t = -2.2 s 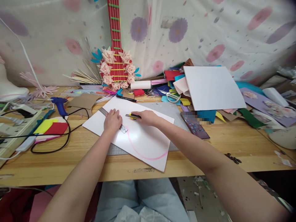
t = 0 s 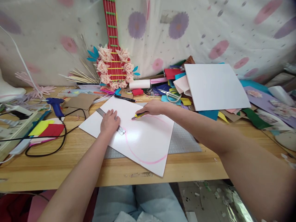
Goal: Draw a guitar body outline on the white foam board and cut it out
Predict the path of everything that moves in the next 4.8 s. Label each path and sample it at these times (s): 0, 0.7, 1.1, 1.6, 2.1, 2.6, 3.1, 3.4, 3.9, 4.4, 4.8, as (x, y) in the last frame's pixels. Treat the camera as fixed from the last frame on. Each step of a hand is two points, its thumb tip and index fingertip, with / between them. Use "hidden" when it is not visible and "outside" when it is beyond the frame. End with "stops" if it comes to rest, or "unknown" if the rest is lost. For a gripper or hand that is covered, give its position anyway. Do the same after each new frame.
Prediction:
white foam board with pink outline: (133, 133) (133, 133) (133, 133) (133, 133) (133, 133) (133, 133) (132, 131) (129, 130) (125, 130) stops
yellow and black utility knife: (140, 115) (143, 114) (144, 113) (147, 112) (151, 112) (156, 113) (160, 113) (154, 108) stops
steel ruler: (111, 121) (111, 121) (111, 121) (111, 121) (111, 121) (111, 121) (110, 122) (107, 134) (104, 134) stops
right hand: (143, 114)/(136, 114) (147, 112)/(139, 113) (148, 111)/(140, 112) (150, 110)/(144, 111) (155, 111)/(148, 110) (160, 113)/(153, 111) (163, 113)/(156, 110) (158, 107)/(150, 107) (155, 106)/(148, 106) (156, 107)/(149, 105) (157, 107)/(150, 105)

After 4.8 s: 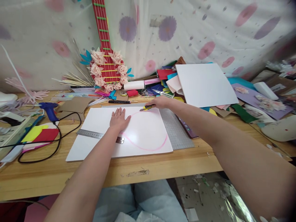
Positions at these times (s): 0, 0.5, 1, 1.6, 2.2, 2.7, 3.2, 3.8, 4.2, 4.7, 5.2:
white foam board with pink outline: (122, 131) (122, 131) (122, 131) (122, 131) (122, 131) (122, 131) (122, 131) (122, 131) (120, 131) (120, 132) (134, 129)
yellow and black utility knife: (148, 107) (151, 108) (154, 109) (157, 110) (161, 111) (165, 114) (168, 117) (172, 122) (172, 110) (146, 110) (135, 109)
steel ruler: (100, 136) (100, 136) (100, 136) (100, 136) (100, 136) (100, 136) (100, 136) (100, 136) (96, 133) (97, 132) (115, 127)
right hand: (152, 107)/(145, 106) (154, 108)/(148, 106) (157, 109)/(151, 107) (161, 112)/(154, 108) (164, 113)/(158, 109) (169, 116)/(163, 111) (170, 120)/(165, 115) (174, 126)/(169, 120) (173, 115)/(166, 108) (147, 112)/(148, 109) (135, 112)/(135, 106)

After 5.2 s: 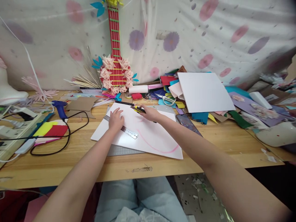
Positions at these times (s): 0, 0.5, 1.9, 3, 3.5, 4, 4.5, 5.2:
yellow and black utility knife: (140, 110) (132, 113) (105, 119) (117, 119) (123, 119) (130, 119) (136, 118) (136, 118)
steel ruler: (121, 126) (116, 132) (113, 140) (113, 140) (113, 140) (113, 140) (113, 140) (109, 136)
left hand: (122, 117)/(123, 112) (104, 124)/(106, 120) (105, 126)/(107, 126) (105, 124)/(105, 126) (104, 124)/(105, 126) (104, 124)/(105, 126) (105, 124)/(105, 125) (123, 119)/(120, 114)
right hand: (140, 114)/(140, 108) (130, 115)/(130, 109) (107, 119)/(101, 118) (119, 120)/(112, 117) (125, 120)/(118, 118) (132, 120)/(125, 118) (138, 119)/(131, 117) (140, 119)/(132, 118)

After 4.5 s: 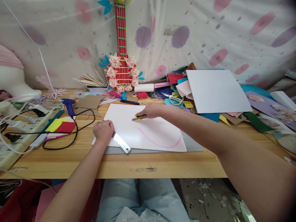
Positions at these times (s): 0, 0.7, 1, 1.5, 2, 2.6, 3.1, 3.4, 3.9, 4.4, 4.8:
white foam board with pink outline: (140, 127) (140, 128) (140, 131) (140, 131) (140, 131) (140, 131) (140, 131) (140, 131) (140, 136) (133, 143) (135, 139)
yellow and black utility knife: (141, 117) (141, 117) (141, 117) (143, 117) (147, 116) (149, 114) (152, 113) (155, 111) (165, 108) (170, 110) (170, 110)
steel ruler: (117, 139) (113, 134) (110, 129) (111, 129) (111, 129) (111, 129) (111, 129) (111, 129) (109, 126) (100, 116) (100, 116)
left hand: (109, 122)/(110, 123) (128, 117)/(125, 112) (128, 116)/(127, 111) unknown
right hand: (143, 118)/(136, 116) (144, 118)/(137, 116) (144, 119)/(137, 117) (146, 119)/(140, 118) (151, 114)/(143, 115) (153, 112)/(145, 114) (156, 111)/(150, 112) (157, 111)/(152, 108) (162, 110)/(163, 105) (135, 110)/(140, 113) (138, 108)/(144, 108)

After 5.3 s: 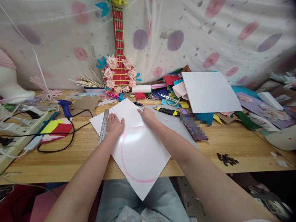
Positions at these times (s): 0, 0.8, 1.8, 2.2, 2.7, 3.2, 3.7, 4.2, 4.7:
white foam board with pink outline: (133, 141) (126, 134) (124, 133) (125, 133) (127, 132) (127, 131) (127, 130) (127, 130) (126, 128)
yellow and black utility knife: (167, 111) (167, 111) (167, 111) (163, 109) (141, 110) (128, 117) (127, 117) (125, 117) (125, 115)
left hand: (122, 118)/(113, 114) (126, 114)/(117, 108) (125, 116)/(117, 111) (114, 117)/(114, 109) (119, 122)/(118, 115) (119, 122)/(115, 114) (120, 121)/(114, 114) (119, 122)/(114, 113) (116, 122)/(110, 112)
right hand: (138, 109)/(143, 112) (137, 106)/(140, 108) (134, 105)/(137, 106) (158, 110)/(160, 105) (141, 109)/(140, 108) (128, 118)/(127, 116) (126, 117)/(126, 116) stops

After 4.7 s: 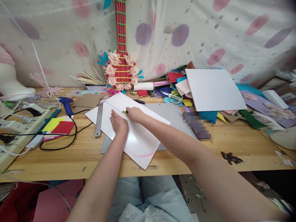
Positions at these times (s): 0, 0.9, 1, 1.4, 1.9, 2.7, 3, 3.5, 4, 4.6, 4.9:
yellow and black utility knife: (128, 113) (127, 113) (127, 113) (131, 113) (134, 113) (137, 112) (139, 112) (140, 112) (142, 111) (145, 111) (145, 110)
left hand: (118, 119)/(112, 110) (120, 120)/(115, 110) (120, 120)/(115, 110) (120, 119)/(115, 110) (120, 119)/(115, 110) (123, 118)/(124, 113) (122, 118)/(123, 113) (122, 118)/(123, 113) (122, 118)/(124, 113) (122, 118)/(123, 113) (127, 117)/(129, 111)
right hand: (128, 114)/(127, 112) (127, 114)/(128, 114) (128, 115)/(129, 114) (132, 115)/(134, 114) (136, 114)/(136, 114) (139, 111)/(134, 112) (141, 111)/(135, 112) (143, 111)/(137, 112) (144, 111)/(138, 111) (146, 110)/(141, 111) (147, 110)/(141, 111)

